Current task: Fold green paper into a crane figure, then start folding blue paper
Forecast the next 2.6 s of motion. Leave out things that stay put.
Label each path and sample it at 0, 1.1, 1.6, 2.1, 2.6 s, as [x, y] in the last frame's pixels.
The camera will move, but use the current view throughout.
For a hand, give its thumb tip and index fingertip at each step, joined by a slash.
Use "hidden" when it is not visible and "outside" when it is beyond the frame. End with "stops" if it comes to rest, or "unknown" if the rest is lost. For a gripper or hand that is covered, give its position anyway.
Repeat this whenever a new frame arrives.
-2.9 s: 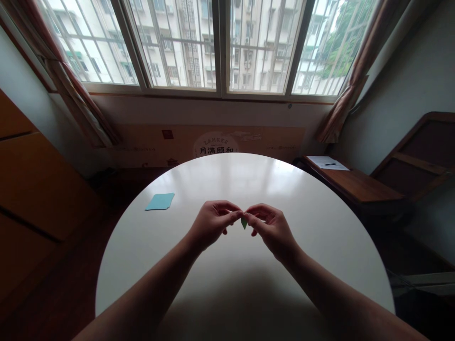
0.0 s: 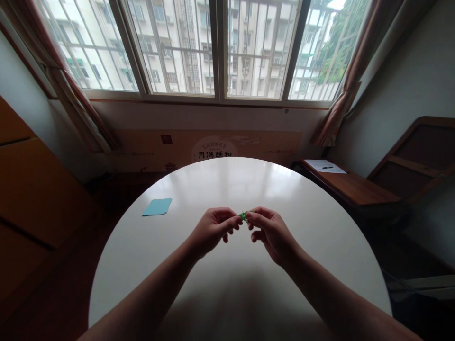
green paper crane: [243, 217] [235, 204] [237, 215] [252, 202] [285, 181]
left hand: [244, 219]/[241, 228] [236, 210]/[235, 218] [235, 214]/[237, 224] [220, 203]/[225, 212] [232, 210]/[232, 218]
right hand: [247, 216]/[247, 220] [248, 208]/[247, 207] [245, 213]/[244, 215] [257, 198]/[258, 199] [289, 177]/[289, 174]

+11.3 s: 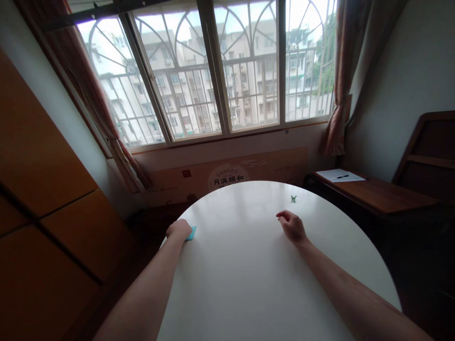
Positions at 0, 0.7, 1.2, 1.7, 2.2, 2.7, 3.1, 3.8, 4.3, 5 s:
blue paper sheet: [194, 223] [201, 208] [249, 216] [259, 230] [257, 241] [256, 236] [261, 238] [261, 238] [262, 246] [264, 245]
right hand: [281, 218]/[277, 217] [274, 222]/[276, 212] [275, 217]/[277, 215] [263, 220]/[259, 226] [258, 234]/[262, 239] [256, 234]/[260, 234] [258, 234]/[258, 228] [262, 241]/[255, 233] [257, 238]/[258, 232] [258, 234]/[257, 238]

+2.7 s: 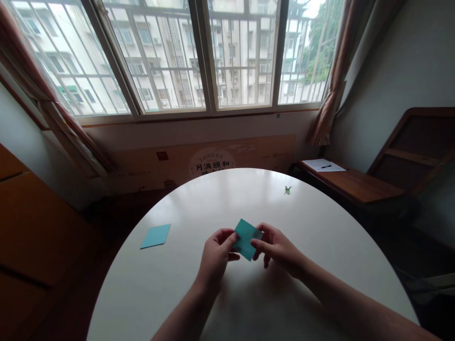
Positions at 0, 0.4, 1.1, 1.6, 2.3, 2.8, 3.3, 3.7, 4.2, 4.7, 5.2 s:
blue paper sheet: [247, 240] [253, 243] [254, 246] [256, 259] [260, 260] [272, 262] [272, 260] [274, 252] [273, 252] [266, 245] [265, 246]
left hand: [240, 232]/[237, 235] [249, 238]/[245, 244] [248, 240]/[244, 232] [249, 246]/[253, 234] [251, 250]/[251, 242] [257, 258]/[260, 253] [255, 260]/[259, 256] [257, 262]/[261, 256] [260, 261]/[259, 251] [257, 248]/[256, 251] [260, 248]/[256, 249]
right hand: [250, 242]/[253, 239] [253, 243]/[252, 233] [258, 253]/[249, 243] [253, 252]/[253, 241] [257, 251]/[254, 253] [263, 252]/[266, 258] [264, 255]/[268, 264] [262, 255]/[264, 260] [260, 255]/[264, 258] [260, 250]/[257, 252] [257, 251]/[256, 253]

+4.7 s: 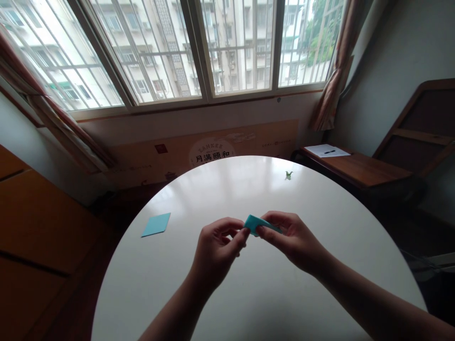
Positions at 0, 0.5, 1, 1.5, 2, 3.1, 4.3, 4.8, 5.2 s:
blue paper sheet: [259, 225] [258, 226] [256, 225] [252, 225] [252, 231] [244, 233] [253, 244] [263, 244] [269, 253]
left hand: [252, 231]/[251, 234] [255, 231]/[251, 233] [252, 228]/[250, 228] [250, 227]/[246, 229] [248, 234]/[251, 237] [245, 220]/[247, 229] [257, 233]/[258, 240] [264, 243]/[261, 253] [251, 249]/[256, 239]
right hand: [255, 232]/[252, 235] [252, 234]/[252, 237] [253, 229]/[255, 233] [253, 229]/[254, 234] [250, 239]/[255, 238] [260, 219]/[252, 213] [255, 231]/[254, 235] [256, 234]/[256, 238] [255, 245]/[257, 249]

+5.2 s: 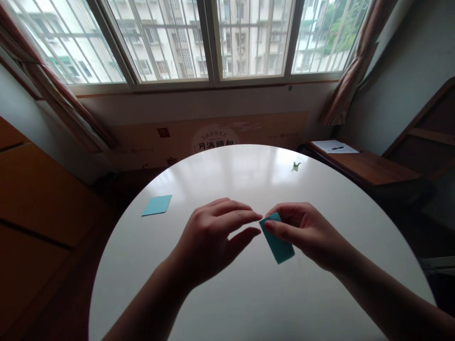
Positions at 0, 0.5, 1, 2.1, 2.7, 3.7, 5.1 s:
left hand: [257, 232]/[263, 222] [261, 234]/[270, 227] [258, 231]/[258, 231] [256, 221]/[256, 223] [256, 226]/[258, 227] [262, 228]/[260, 231] [261, 238]/[267, 230]
right hand: [263, 228]/[263, 233] [262, 232]/[262, 237] [263, 232]/[261, 234] [263, 227]/[262, 232] [264, 230]/[260, 229] [265, 231]/[260, 234] [262, 242]/[262, 240]

